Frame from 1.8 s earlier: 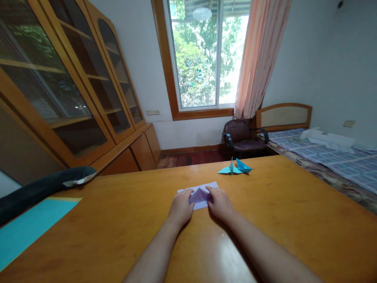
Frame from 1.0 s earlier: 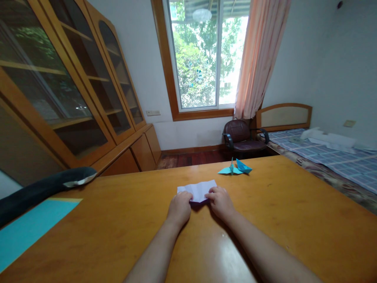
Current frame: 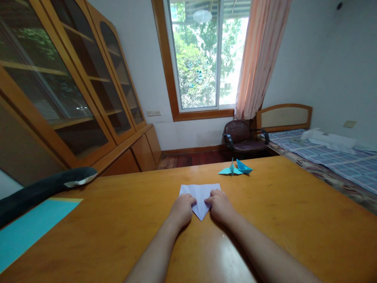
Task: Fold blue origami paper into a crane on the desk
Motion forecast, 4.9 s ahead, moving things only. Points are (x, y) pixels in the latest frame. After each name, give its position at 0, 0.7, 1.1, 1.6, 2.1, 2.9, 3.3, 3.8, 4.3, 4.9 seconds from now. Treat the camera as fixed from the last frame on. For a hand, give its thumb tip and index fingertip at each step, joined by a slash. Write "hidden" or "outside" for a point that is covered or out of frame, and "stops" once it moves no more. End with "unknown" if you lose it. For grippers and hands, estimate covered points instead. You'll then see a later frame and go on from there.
lavender origami paper: (200, 197) (200, 197) (200, 197) (200, 198) (197, 196) (193, 192) stops
left hand: (192, 204)/(197, 207) (200, 205)/(199, 206) (196, 203)/(194, 208) (188, 202)/(183, 206) (190, 201)/(186, 199) (207, 212)/(204, 197) (204, 210)/(205, 199) (204, 210)/(206, 200) (207, 213)/(209, 203) (209, 216)/(213, 208)
right hand: (209, 202)/(205, 205) (204, 204)/(202, 207) (208, 204)/(206, 208) (218, 205)/(217, 205) (211, 204)/(211, 207) (212, 201)/(212, 204) (211, 203)/(209, 205) (210, 201)/(207, 204) (209, 198)/(209, 200) (210, 198)/(211, 203)

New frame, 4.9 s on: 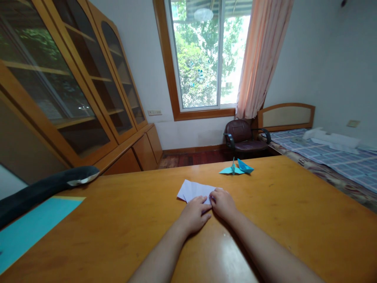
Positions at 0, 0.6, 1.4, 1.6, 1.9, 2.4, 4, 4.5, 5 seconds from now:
lavender origami paper: (196, 193) (193, 194) (193, 195) (193, 195) (194, 195) (203, 196) stops
left hand: (210, 216)/(214, 208) (210, 213)/(208, 200) (208, 213)/(207, 200) (207, 211)/(206, 201) (196, 204)/(198, 204) (200, 215)/(205, 215) (197, 205)/(202, 202) (196, 206)/(200, 205) unknown
right hand: (212, 198)/(212, 202) (209, 201)/(207, 204) (207, 200)/(202, 202) (207, 202)/(202, 201) (206, 203)/(204, 204) (208, 201)/(211, 197) (205, 206)/(210, 190) stops

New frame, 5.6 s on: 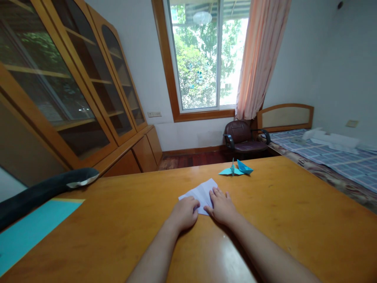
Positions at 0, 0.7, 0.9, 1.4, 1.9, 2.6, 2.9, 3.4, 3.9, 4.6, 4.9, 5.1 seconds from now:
left hand: (196, 210)/(198, 211) (195, 206)/(197, 209) (195, 206)/(196, 208) (189, 201)/(189, 205) (185, 200)/(181, 196) (191, 202)/(184, 195) (195, 203)/(193, 202) (203, 205)/(200, 212) (202, 204)/(199, 212) (204, 210)/(203, 213) (204, 207)/(203, 213) unknown
right hand: (205, 207)/(210, 191) (205, 206)/(209, 191) (205, 204)/(212, 190) (205, 203)/(211, 191) (209, 202)/(208, 206) (208, 207)/(205, 210) (208, 207)/(205, 211) (208, 203)/(206, 208) (208, 200)/(201, 194) (205, 203)/(204, 208) (205, 202)/(203, 206) (205, 202)/(201, 203)

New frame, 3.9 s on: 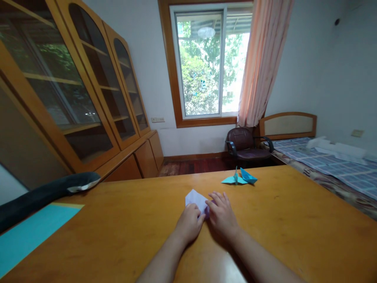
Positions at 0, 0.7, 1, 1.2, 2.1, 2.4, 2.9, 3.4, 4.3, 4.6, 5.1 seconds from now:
right hand: (211, 210)/(204, 204) (207, 213)/(207, 219) (208, 212)/(205, 216) (208, 212)/(204, 213) (208, 214)/(207, 219) (209, 215)/(207, 219) (207, 217)/(205, 222) (203, 219)/(198, 220) (208, 214)/(211, 200) (205, 213)/(202, 202) (207, 214)/(204, 206)

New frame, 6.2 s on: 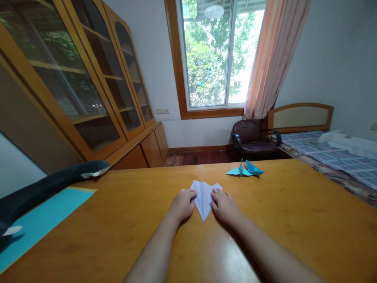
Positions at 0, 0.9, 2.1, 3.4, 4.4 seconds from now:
left hand: (194, 199)/(200, 198) (197, 198)/(202, 194) (197, 195)/(195, 192) (205, 199)/(209, 199) (200, 199)/(200, 194)
right hand: (212, 203)/(209, 194) (213, 200)/(209, 194) (212, 202)/(209, 194) (212, 201)/(209, 194) (209, 202)/(208, 202)

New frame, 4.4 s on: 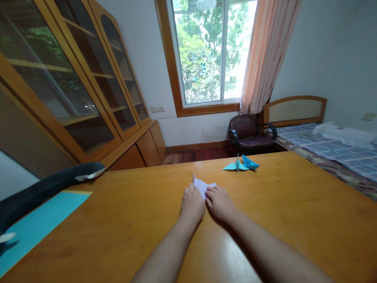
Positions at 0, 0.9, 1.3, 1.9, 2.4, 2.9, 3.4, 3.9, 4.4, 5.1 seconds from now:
right hand: (207, 198)/(205, 198) (213, 192)/(210, 192) (212, 194)/(207, 190) (209, 199)/(204, 192) (209, 201)/(204, 192) (208, 203)/(205, 194) (208, 206)/(203, 197) (208, 206)/(203, 200) (212, 205)/(207, 200) (213, 196)/(212, 199)

